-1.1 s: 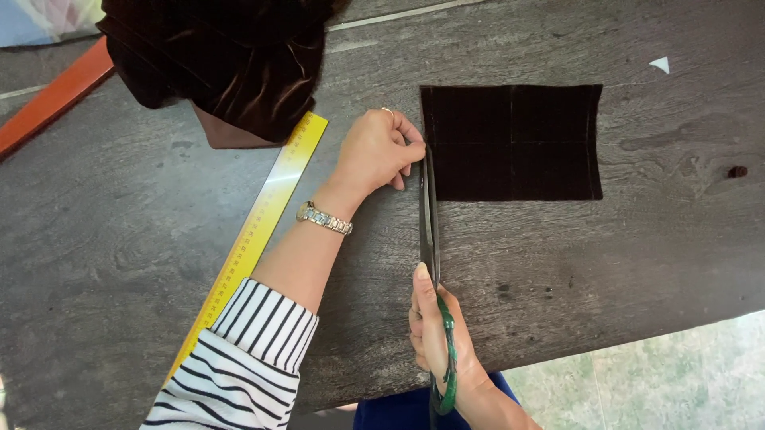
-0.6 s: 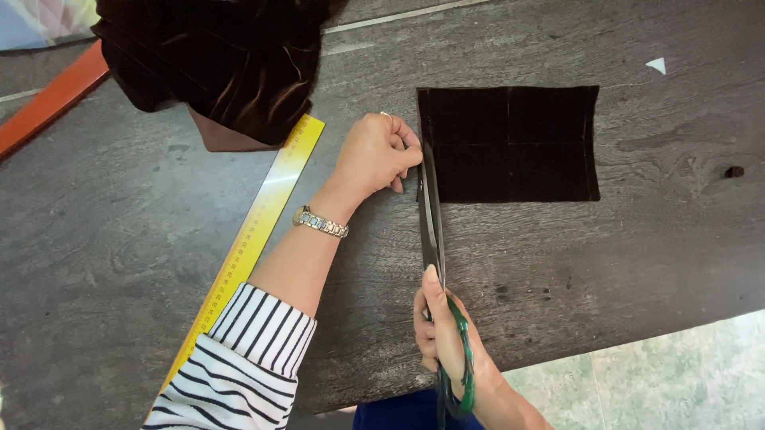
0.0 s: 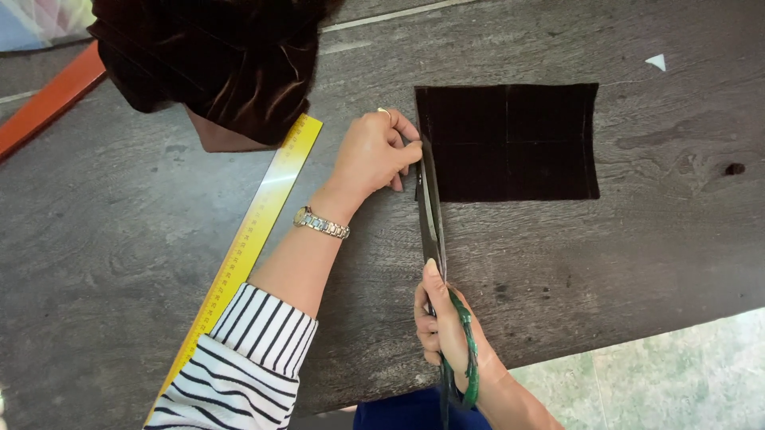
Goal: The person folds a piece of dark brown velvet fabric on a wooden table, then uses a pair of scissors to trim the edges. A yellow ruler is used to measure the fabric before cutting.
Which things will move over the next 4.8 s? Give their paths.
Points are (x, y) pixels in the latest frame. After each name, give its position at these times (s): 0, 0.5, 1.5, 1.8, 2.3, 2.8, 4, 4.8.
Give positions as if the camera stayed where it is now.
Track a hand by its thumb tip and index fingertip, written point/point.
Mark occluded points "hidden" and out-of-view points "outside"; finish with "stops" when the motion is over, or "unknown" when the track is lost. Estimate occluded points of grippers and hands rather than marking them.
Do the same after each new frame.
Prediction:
green-handled scissors: (435, 272) (437, 264) (445, 249) (446, 237) (447, 236) (447, 218) (446, 212) (739, 238)
left hand: (413, 151)/(411, 158) (410, 153)/(411, 159) (413, 151)/(414, 153) (419, 148)/(414, 150) (419, 148)/(414, 150) (418, 147)/(413, 149) (417, 149)/(414, 151) (669, 166)/(665, 154)
right hand: (423, 268)/(419, 310) (425, 263)/(433, 308) (433, 244)/(445, 293) (442, 227)/(431, 273) (438, 228)/(433, 276) (441, 209)/(434, 256) (433, 199)/(434, 251) (721, 227)/(716, 275)

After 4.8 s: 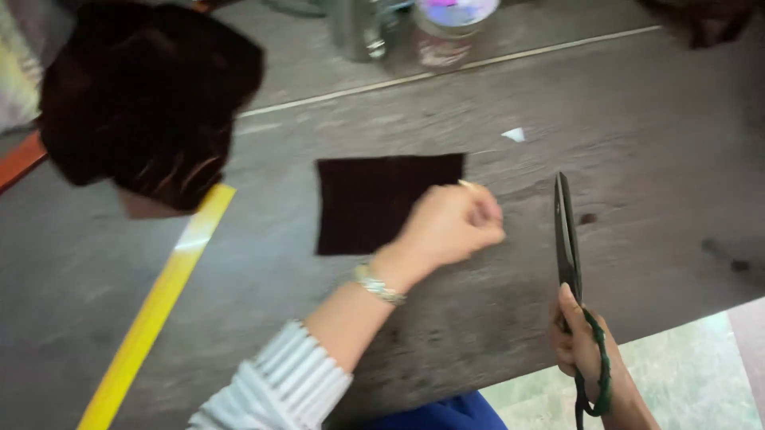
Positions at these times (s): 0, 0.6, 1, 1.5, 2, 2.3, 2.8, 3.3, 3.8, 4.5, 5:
green-handled scissors: (571, 293) (653, 210) (649, 176) (660, 168) stops
rectangular dark brown velvet piece: (385, 203) (385, 203) (413, 208) stops
yellow ruler: (155, 311) (155, 311) (155, 311) (137, 360) (138, 330) (193, 311) (217, 196) (302, 242) (447, 289) stops
white triangular tailor's chalk: (515, 134) (515, 134) (515, 134) (526, 147) (529, 152) (485, 143) (427, 222) (511, 179) (509, 167) (489, 164) (491, 164)
left hand: (496, 234)/(496, 224) (557, 222)/(561, 215) (358, 223)/(362, 211) (204, 263)/(177, 255) (193, 276)/(176, 274) (287, 250)/(286, 242) (245, 146)/(117, 154) (299, 140)/(303, 156) (467, 234)/(442, 205) (465, 240)/(451, 219) (467, 239)/(451, 219)
right hand: (561, 283)/(561, 325) (632, 228)/(665, 223) (644, 191)/(671, 174) (523, 155)/(520, 141) (531, 156)/(536, 146) (490, 142)/(487, 132) (436, 224)/(432, 220) (521, 173)/(519, 177) (516, 163)/(515, 155) (496, 166)/(494, 159) (497, 164)/(496, 158)

